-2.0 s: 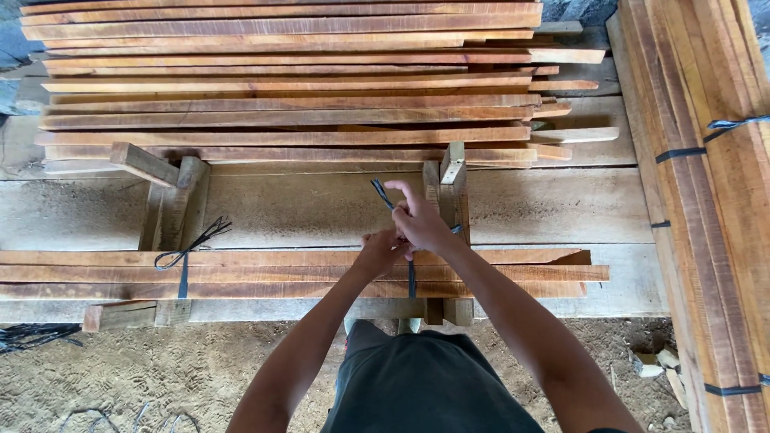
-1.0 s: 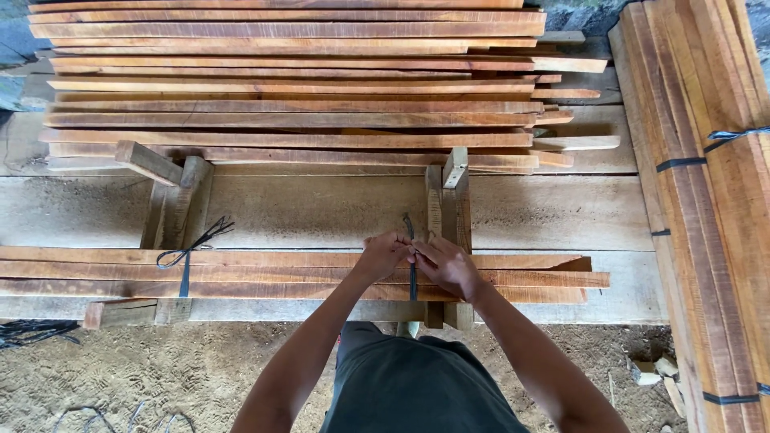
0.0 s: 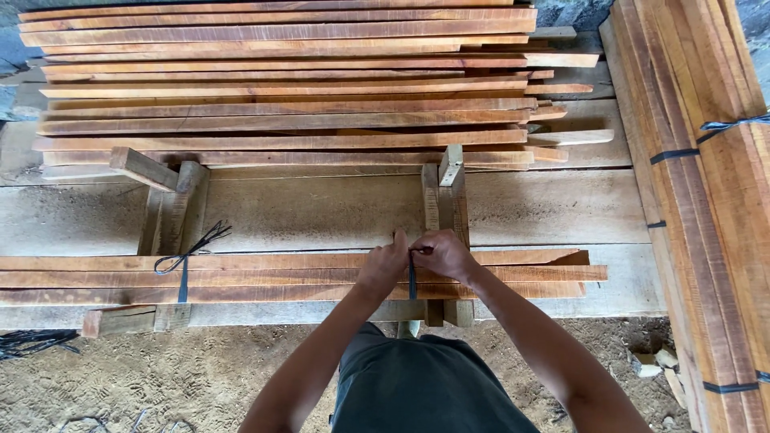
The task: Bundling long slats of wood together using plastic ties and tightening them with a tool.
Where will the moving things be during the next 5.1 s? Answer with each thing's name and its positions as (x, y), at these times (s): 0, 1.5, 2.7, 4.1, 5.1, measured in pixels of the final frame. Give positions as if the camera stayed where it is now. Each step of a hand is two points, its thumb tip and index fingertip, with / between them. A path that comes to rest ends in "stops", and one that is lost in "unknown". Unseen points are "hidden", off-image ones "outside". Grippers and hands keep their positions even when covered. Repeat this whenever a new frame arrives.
tied bundle of wooden slats: (289, 278) (289, 278) (289, 278) (263, 300) (272, 257)
black plastic tie: (411, 255) (415, 254) (414, 255) (401, 271) (415, 243)
left hand: (402, 256)/(398, 236) (409, 254)/(404, 257) (409, 265)/(404, 263) (245, 305)/(229, 273) (242, 260)/(233, 229)
right hand: (410, 255)/(413, 255) (411, 243)/(414, 247) (411, 219)/(409, 215) (356, 309)/(365, 277) (362, 271)/(380, 233)

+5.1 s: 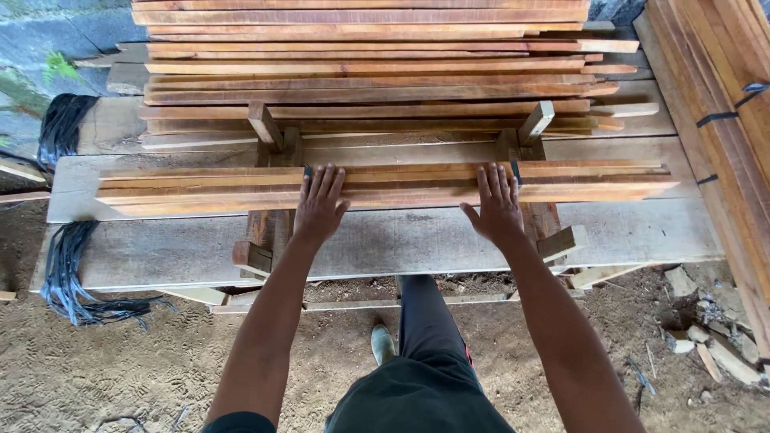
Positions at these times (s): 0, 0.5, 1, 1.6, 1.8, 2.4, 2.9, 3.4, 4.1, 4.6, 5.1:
black plastic tie: (515, 172) (518, 181) (510, 191) (500, 204) (504, 203) (514, 184) (514, 180) (514, 180) hidden hidden hidden
left hand: (347, 203)/(343, 171) (395, 205)/(400, 167) (351, 198)/(346, 161) (344, 201)/(330, 168) (357, 201)/(332, 170) (486, 205)/(483, 169) (490, 200)/(486, 164) (490, 200)/(486, 165) (484, 203)/(486, 169) (334, 206)/(328, 162) (312, 211)/(299, 170)
right hand: (462, 205)/(481, 167) (405, 206)/(406, 168) (487, 195)/(489, 158) (487, 190)/(509, 161) (488, 190)/(510, 161) (518, 203)/(515, 164) (617, 193)/(630, 160) (611, 198)/(617, 160) (490, 209)/(498, 169) (481, 197)/(492, 161) (480, 201)/(491, 167)

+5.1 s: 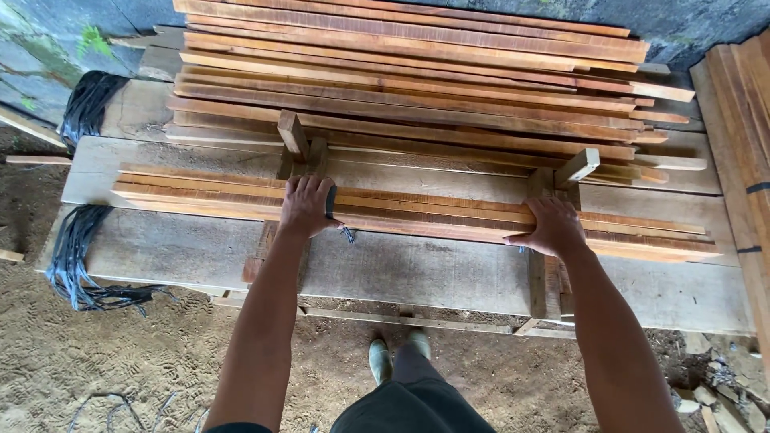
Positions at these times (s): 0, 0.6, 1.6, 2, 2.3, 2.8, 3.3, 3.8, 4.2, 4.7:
tied bundle of wooden slats: (415, 216) (410, 218) (365, 212) (340, 215) (338, 219) (361, 217) (367, 220) (351, 215) (373, 214) (391, 216)
black plastic tie: hidden (552, 216) (529, 228) stops
left hand: (337, 228)/(331, 185) (336, 229)/(329, 189) (171, 219)/(165, 181) (159, 214)/(159, 178) (85, 157)/(118, 167) (116, 186)/(132, 179) (113, 187)/(130, 184) (102, 169)/(119, 164) (162, 173)/(162, 166) (315, 214)/(298, 188)
right hand: (510, 243)/(526, 208) (483, 243)/(500, 215) (256, 222)/(284, 193) (259, 224)/(284, 196) (249, 227)/(278, 196) (203, 219)/(227, 183) (214, 221)/(228, 186) (208, 219)/(223, 184) (228, 219)/(230, 176) (359, 232)/(363, 191)

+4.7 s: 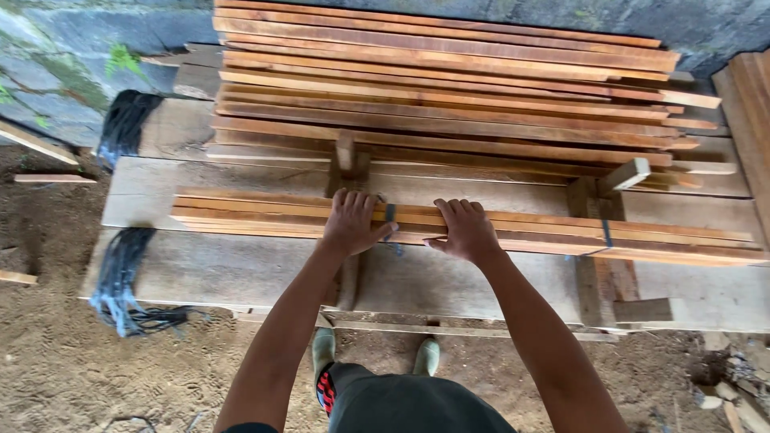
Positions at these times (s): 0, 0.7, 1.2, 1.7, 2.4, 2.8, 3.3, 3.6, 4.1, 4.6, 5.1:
tied bundle of wooden slats: (469, 229) (495, 228) (496, 241) (501, 223) (502, 225) (498, 222) (496, 222) (498, 223) (492, 211) (486, 211) (494, 211)
black plastic tie: (606, 233) (637, 234) (655, 249) (669, 233) (718, 245) (718, 245) (718, 245) (720, 245) (725, 240) (706, 204) (725, 212)
left hand: (393, 228)/(371, 203) (477, 243)/(453, 208) (475, 259)/(451, 221) (478, 213)/(456, 196) (504, 236)/(497, 204) (431, 241)/(452, 198) (434, 222)/(451, 204) (428, 221)/(448, 204) (416, 223)/(433, 190) (445, 216)/(451, 186) (475, 224)/(491, 187)
right hand: (433, 245)/(438, 204) (537, 247)/(562, 214) (539, 264)/(555, 233) (547, 224)/(555, 198) (532, 242)/(532, 207) (568, 251)/(579, 205) (573, 245)/(578, 209) (577, 245)/(578, 210) (589, 239)/(572, 204) (557, 233)/(566, 196) (528, 232)/(531, 190)

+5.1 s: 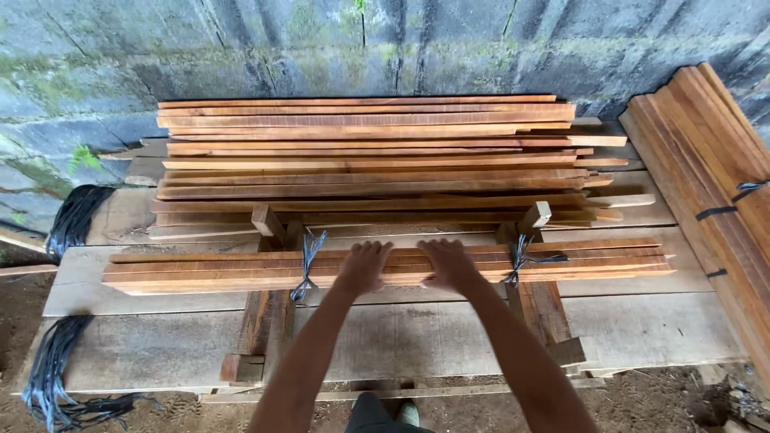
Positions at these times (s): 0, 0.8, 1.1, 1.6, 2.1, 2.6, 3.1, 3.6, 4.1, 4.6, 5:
tied bundle of wooden slats: (391, 267) (385, 270) (386, 276) (384, 291) (387, 288) (378, 281) (373, 290) (379, 283) (388, 278) (392, 286) (395, 289)
black plastic tie: (520, 259) (520, 272) (526, 277) (528, 288) hidden hidden hidden hidden hidden hidden (528, 275)
left hand: (377, 282)/(388, 244) (363, 286)/(340, 253) (363, 295)/(340, 262) (357, 309)/(335, 276) (353, 283)/(340, 266) (339, 271)/(336, 255) (335, 279)/(333, 262) (338, 273)/(334, 256) (340, 287)/(304, 316) (327, 268)/(326, 294) (333, 267)/(332, 293)
right hand: (422, 286)/(421, 245) (457, 290)/(476, 255) (462, 300)/(478, 268) (456, 304)/(473, 280) (452, 285)/(466, 265) (447, 273)/(461, 256) (448, 281)/(463, 267) (445, 273)/(465, 278) (413, 263)/(423, 264) (418, 292)/(433, 284) (423, 308)/(439, 277)

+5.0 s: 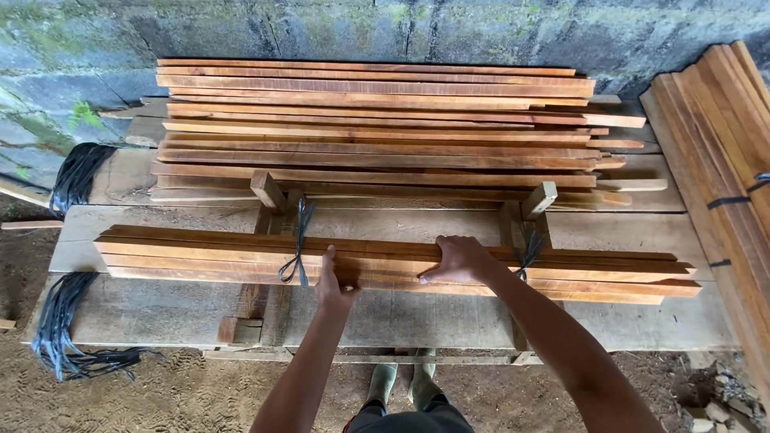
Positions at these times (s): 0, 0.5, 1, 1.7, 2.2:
tied bundle of wooden slats: (395, 266) (437, 242) (572, 286) outside outside
black plastic tie: (527, 259) (627, 297) outside outside outside
left hand: (333, 242)/(333, 267) (368, 222)/(366, 225) (508, 230)/(480, 225) (731, 283)/(674, 261) outside/(719, 241)
right hand: (422, 285)/(440, 255) (478, 280)/(512, 244) (609, 347)/(657, 331) outside outside

